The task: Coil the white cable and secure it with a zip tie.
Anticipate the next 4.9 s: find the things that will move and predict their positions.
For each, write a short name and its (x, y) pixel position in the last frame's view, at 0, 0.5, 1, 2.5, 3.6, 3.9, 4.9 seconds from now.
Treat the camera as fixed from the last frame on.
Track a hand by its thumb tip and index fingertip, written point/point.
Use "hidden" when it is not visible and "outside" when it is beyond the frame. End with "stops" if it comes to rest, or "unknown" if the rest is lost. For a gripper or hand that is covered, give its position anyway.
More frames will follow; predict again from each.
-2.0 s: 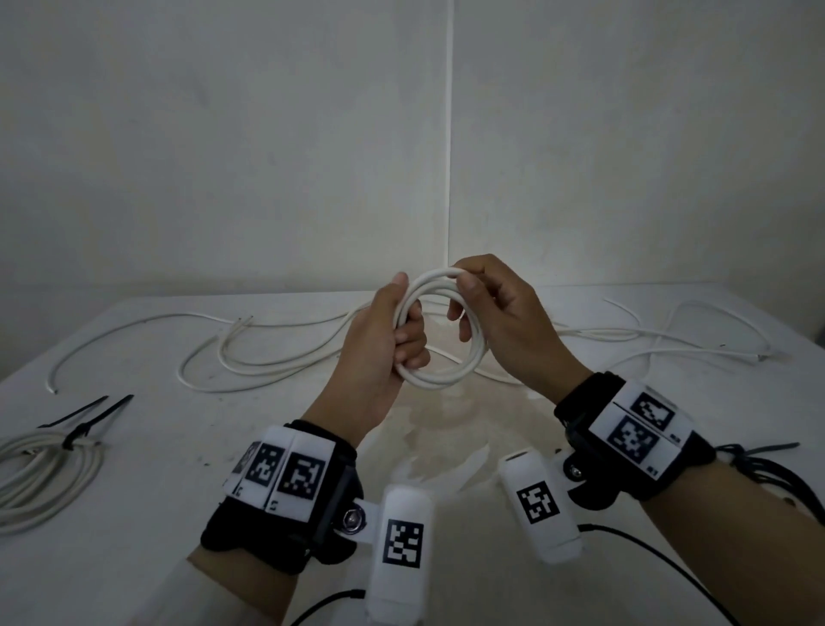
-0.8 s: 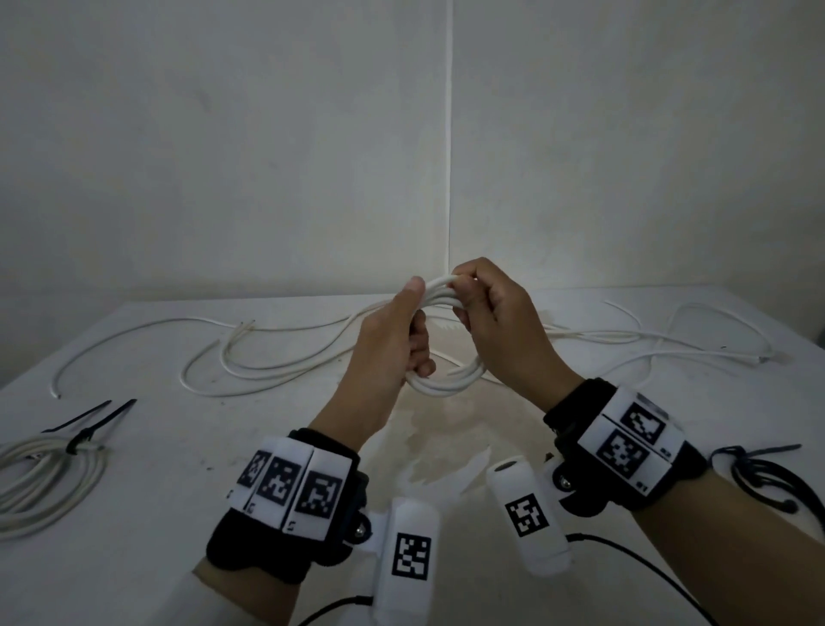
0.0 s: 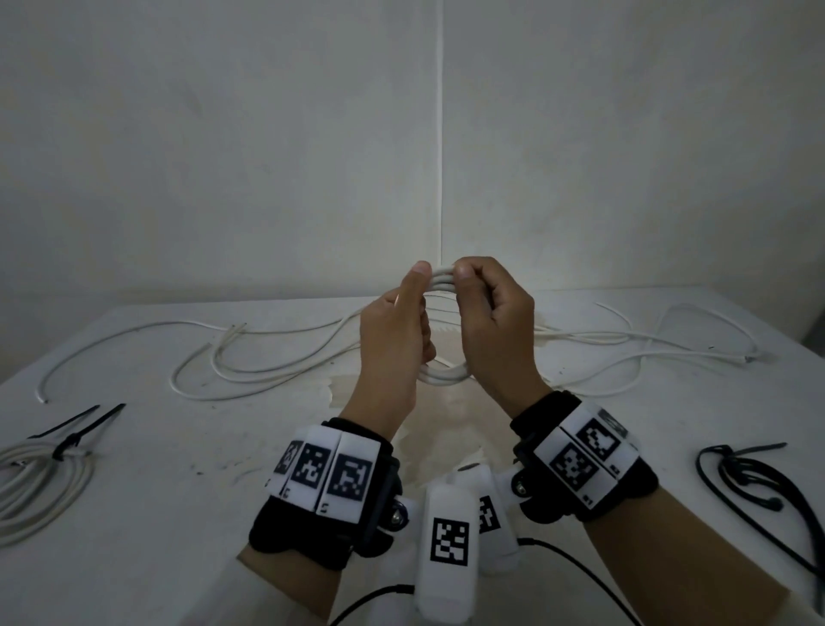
white cable coil: (443, 327) (437, 333) (436, 340) (425, 326) (434, 336) (432, 335) (407, 326)
left hand: (426, 267)/(419, 314) (418, 271)/(418, 317) (416, 283)/(415, 331) (387, 273)/(379, 321) (391, 282)/(395, 330) (387, 278)/(392, 325) (357, 272)/(370, 315)
right hand: (462, 264)/(445, 275) (451, 277)/(441, 295) (453, 285)/(439, 307) (460, 286)/(452, 304) (434, 320)/(431, 338) (427, 331)/(424, 322) (431, 316)/(422, 302)

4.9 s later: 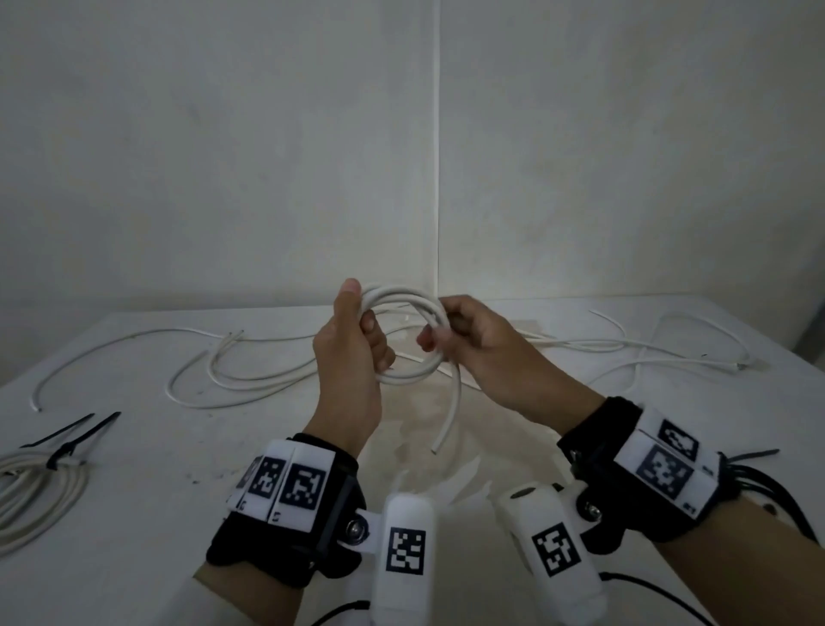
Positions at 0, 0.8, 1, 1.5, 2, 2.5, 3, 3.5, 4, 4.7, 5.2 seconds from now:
white cable coil: (405, 334) (435, 358) (432, 359) (444, 380) (430, 372) (438, 351) (470, 374) (475, 358) (575, 381) (648, 412) (630, 407)
left hand: (355, 280)/(368, 324) (392, 312)/(415, 355) (391, 313)/(405, 361) (409, 314)/(428, 351) (395, 309)/(417, 358) (395, 311)/(408, 353) (446, 304)/(454, 348) (439, 311)/(451, 362) (548, 323)/(566, 365) (628, 354)/(616, 384) (610, 352)/(597, 381)
right hand: (428, 325)/(419, 311) (449, 295)/(444, 325) (444, 297)/(444, 333) (420, 311)/(436, 339) (426, 316)/(424, 329) (481, 288)/(444, 327) (463, 292)/(465, 333) (503, 289)/(471, 322) (586, 307)/(552, 326) (756, 464)/(763, 462) (764, 461)/(760, 464)

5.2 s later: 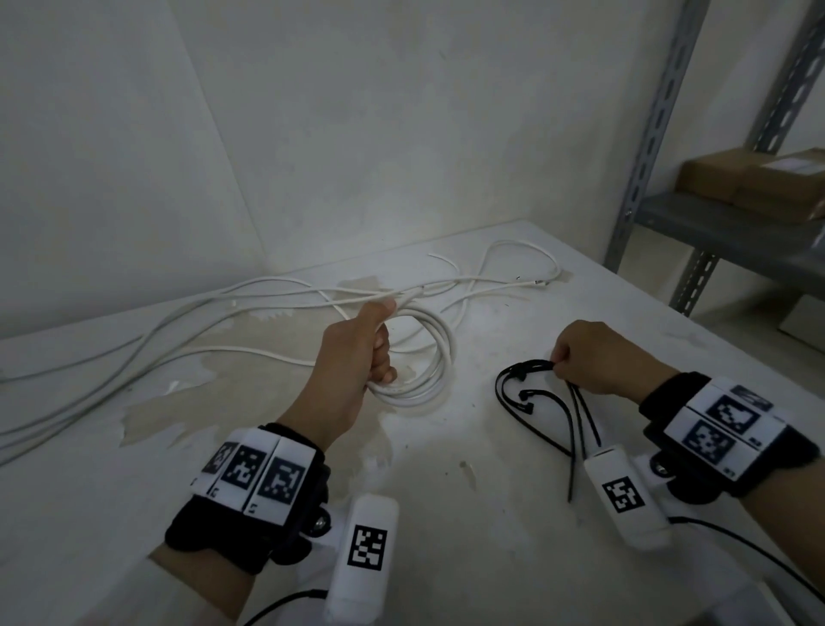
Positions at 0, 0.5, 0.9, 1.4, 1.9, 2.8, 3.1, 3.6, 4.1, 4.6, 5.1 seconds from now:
white cable coil: (411, 355) (357, 347) (274, 348) (247, 356) (219, 357) (213, 367) (199, 375) (189, 382) (184, 390) (214, 404) (193, 395)
black zip tie: (571, 387) (502, 340) (324, 356) (236, 348) (204, 357) (175, 332) (155, 339) (143, 343) (141, 339) (180, 294) (146, 281)
left hand: (391, 303)/(370, 339) (331, 298)/(311, 337) (242, 301)/(245, 344) (217, 314)/(226, 300) (177, 305)/(197, 304) (149, 303)/(192, 318) (131, 307)/(172, 325) (139, 316)/(167, 332) (149, 321)/(174, 319) (206, 332)/(216, 337) (180, 315)/(193, 342)
right hand: (556, 365)/(556, 367) (461, 291)/(460, 298) (301, 333)/(306, 324) (228, 323)/(260, 310) (239, 350)/(189, 355) (188, 326)/(200, 352) (176, 340)/(189, 362) (148, 329)/(160, 358) (161, 285)/(150, 312) (181, 212)/(174, 243) (150, 292)/(165, 316)

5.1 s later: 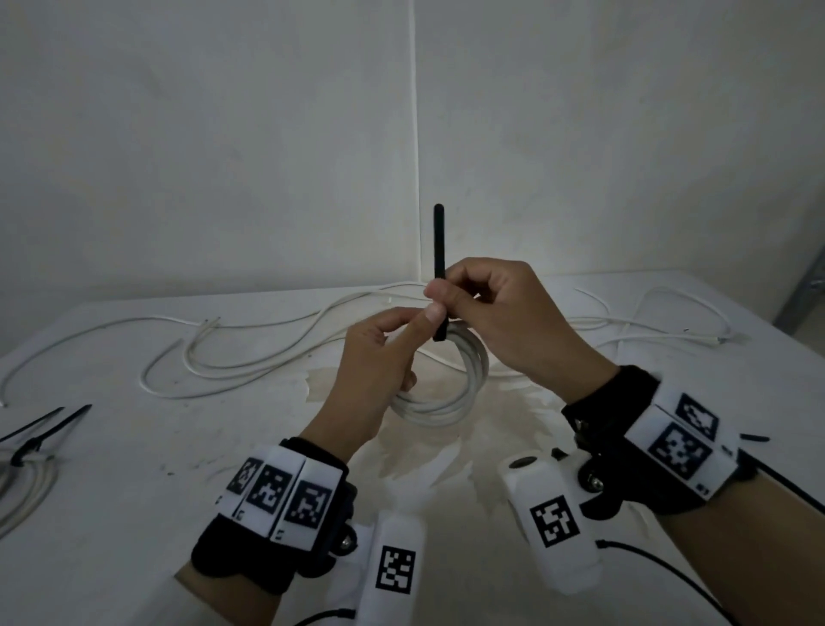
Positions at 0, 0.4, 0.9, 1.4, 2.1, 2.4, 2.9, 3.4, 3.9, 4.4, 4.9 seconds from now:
white cable coil: (438, 374) (439, 387) (381, 365) (315, 363) (282, 372) (261, 379) (210, 416) (49, 481) (13, 499) stops
black zip tie: (440, 274) (447, 276) (360, 287) (303, 282) (280, 295) (262, 306) (222, 349) (103, 415) (80, 435) stops
left hand: (436, 305)/(451, 330) (440, 311)/(452, 329) (360, 289)/(374, 321) (301, 288)/(311, 319) (255, 329)/(280, 337) (239, 352)/(256, 335) (182, 381)/(202, 359) (31, 433)/(61, 421) (12, 446)/(26, 440) (104, 395)/(115, 388) (235, 372)/(243, 357)
right hand: (424, 282)/(427, 303) (431, 267)/(437, 295) (424, 311)/(391, 347) (339, 311)/(332, 335) (318, 315)/(291, 323) (299, 323)/(275, 326) (208, 379)/(207, 367) (219, 398)/(246, 376) (248, 399)/(276, 377) (282, 398)/(307, 368) (307, 381)/(319, 365)

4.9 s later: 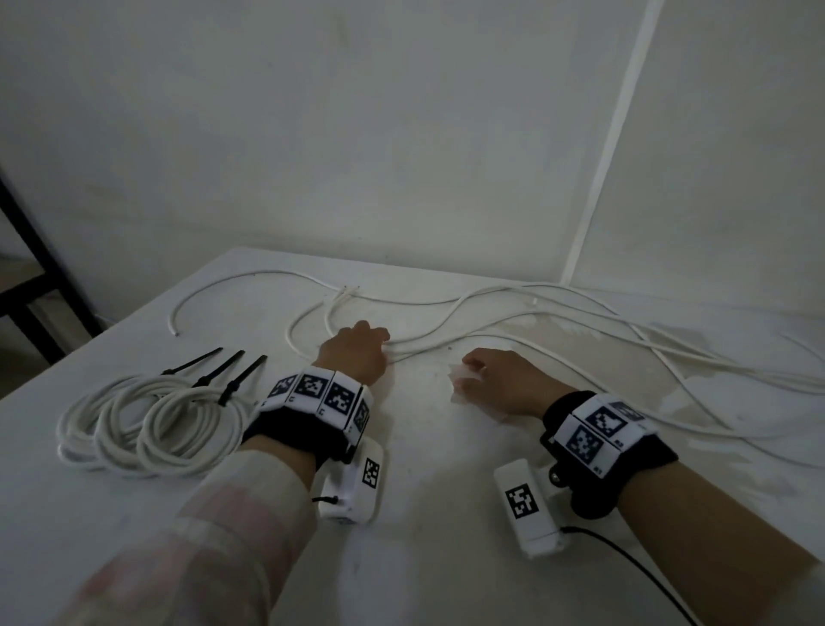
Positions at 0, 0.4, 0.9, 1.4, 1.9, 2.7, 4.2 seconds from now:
long white cable: (503, 288) (512, 286) (537, 299) (615, 294) (667, 276) (602, 303) (596, 349)
left hand: (380, 350)/(385, 333) (392, 343)/(390, 345) (465, 300)/(453, 305) (431, 303)/(424, 335) (432, 273)/(417, 315) (503, 275)/(522, 285) (561, 290)/(582, 334)
right hand: (455, 378)/(462, 360) (461, 374)/(466, 358) (493, 303)/(498, 321) (650, 288)/(651, 304) (747, 273)/(741, 283) (599, 336)/(602, 353) (611, 288)/(594, 312)

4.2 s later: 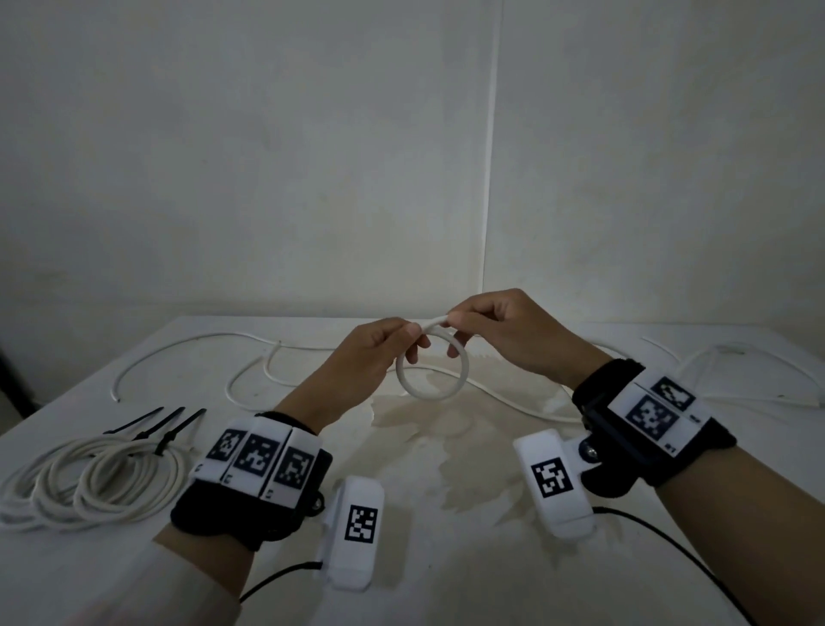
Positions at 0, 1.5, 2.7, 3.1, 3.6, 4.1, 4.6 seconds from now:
long white cable: (438, 358) (453, 366) (451, 354) (446, 356) (443, 349) (394, 289) (391, 330)
left hand: (413, 319)/(429, 349) (437, 352)/(445, 347) (436, 332)/(419, 359) (432, 326)/(416, 362) (426, 312)/(423, 348) (314, 271)/(313, 296) (337, 286)/(337, 323)
right hand: (445, 313)/(436, 332) (441, 322)/(458, 332) (457, 303)/(461, 331) (450, 307)/(457, 332) (450, 300)/(456, 327) (510, 310)/(499, 304) (462, 378)/(454, 367)

